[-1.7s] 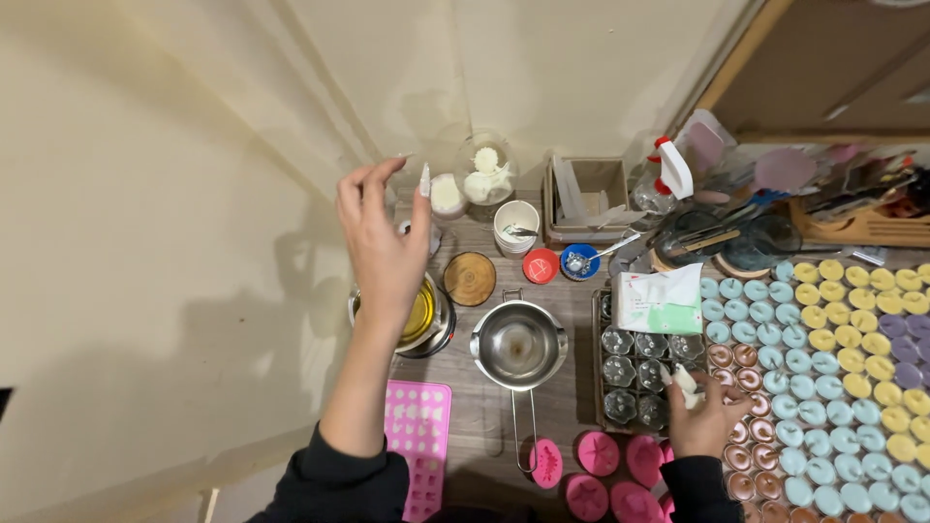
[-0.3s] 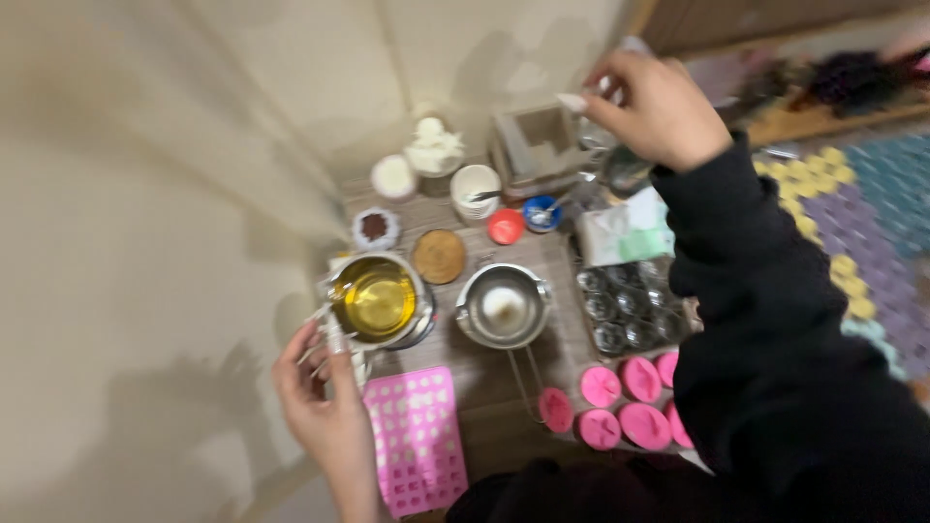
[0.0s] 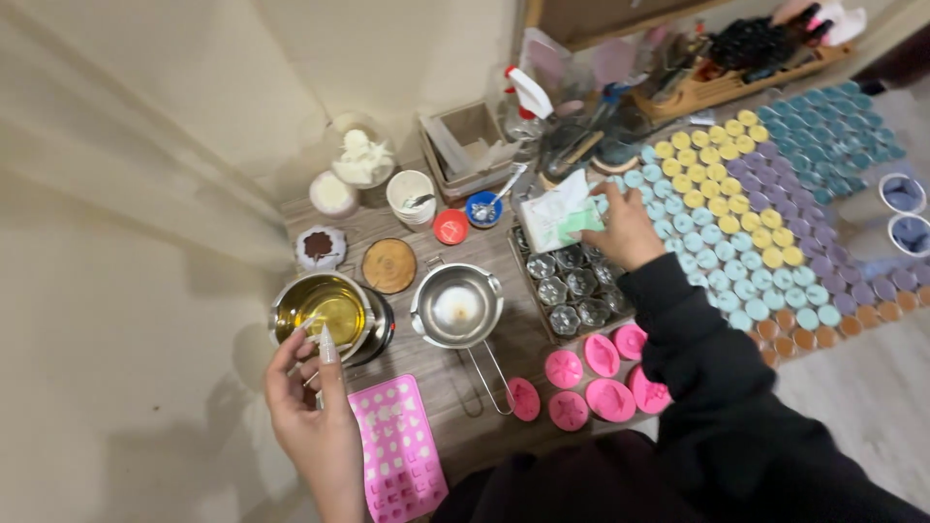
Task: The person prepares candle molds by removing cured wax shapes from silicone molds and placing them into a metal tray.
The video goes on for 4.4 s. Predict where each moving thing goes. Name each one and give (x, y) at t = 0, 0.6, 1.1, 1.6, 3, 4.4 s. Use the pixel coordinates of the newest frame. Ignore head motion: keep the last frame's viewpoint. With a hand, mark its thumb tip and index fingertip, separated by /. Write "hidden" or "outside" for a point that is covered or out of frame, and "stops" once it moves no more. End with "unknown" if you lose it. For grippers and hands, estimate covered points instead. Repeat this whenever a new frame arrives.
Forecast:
white and green tissue pack: (561, 215) (589, 201) (765, 190) (739, 132) stops
steel melting pot with yellow wax: (321, 317) (321, 317) (321, 317) (321, 317) (348, 304) (339, 304)
left hand: (329, 354)/(298, 332) (379, 299)/(358, 275) (602, 302)/(576, 271) (533, 381)/(538, 388) (362, 378)/(353, 380) (365, 365)/(374, 376)
right hand: (579, 235)/(594, 192) (623, 222)/(638, 204) (789, 199)/(817, 184) (762, 204)/(759, 195) (502, 376)/(523, 361) (564, 175)/(574, 172)

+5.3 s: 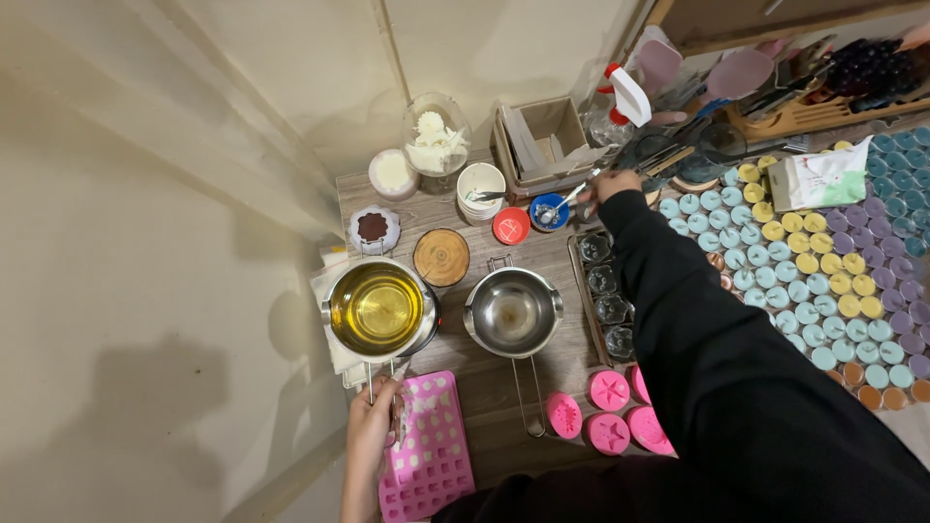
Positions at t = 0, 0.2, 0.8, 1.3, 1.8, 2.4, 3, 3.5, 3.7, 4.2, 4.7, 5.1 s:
steel melting pot with yellow wax: (376, 308) (376, 307) (372, 308) (378, 312) (365, 311) (359, 317) (361, 316) (359, 315) (362, 315) (363, 313) (364, 312) (386, 315)
metal spoon: (571, 196) (568, 195) (573, 201) (526, 204) (379, 300) (372, 321) (373, 287) (353, 298) (374, 281) (362, 295) (387, 322) (446, 317)
left hand: (395, 379)/(402, 392) (394, 379)/(402, 391) (396, 377)/(402, 393) (402, 375)/(409, 391) (402, 367)/(410, 385) (400, 367)/(407, 387) (398, 369)/(408, 388) (400, 369)/(407, 388) (400, 370)/(407, 386) (401, 370)/(409, 385) (403, 371)/(411, 380) (414, 382)/(424, 395)
right hand: (592, 176)/(589, 183) (595, 173)/(591, 175) (599, 187)/(604, 183) (586, 187)/(582, 187) (374, 290)/(378, 282) (366, 307)/(373, 299) (366, 280)/(372, 274) (351, 301)/(354, 293) (376, 285)/(385, 282) (365, 301)/(367, 294) (416, 333)/(403, 323) (484, 330)/(477, 317)

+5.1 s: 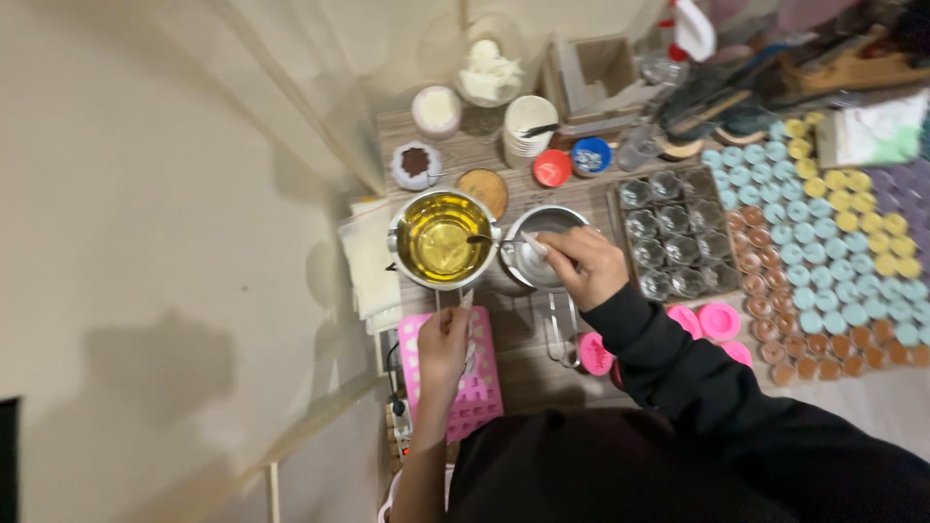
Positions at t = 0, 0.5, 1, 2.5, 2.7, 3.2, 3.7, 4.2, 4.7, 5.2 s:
steel melting pot with yellow wax: (442, 238) (555, 205) (635, 165) (637, 169) (633, 175) (631, 181) (621, 178) stops
metal spoon: (504, 241) (700, 205) (732, 194) (742, 191) (741, 191) (735, 194) (735, 197) (734, 198) stops
left hand: (465, 309)/(473, 323) (558, 285)/(558, 307) (640, 243)/(643, 262) (650, 238)/(653, 251) (647, 241)/(649, 256) (647, 247)/(647, 259) (643, 246)/(640, 254) stops
right hand: (546, 251)/(542, 238) (760, 239)/(743, 235) (743, 207)/(743, 197) (793, 212)/(777, 208) (790, 212)/(776, 207) (783, 212)/(770, 207) (784, 213)/(769, 210) (784, 215)/(771, 212) stops

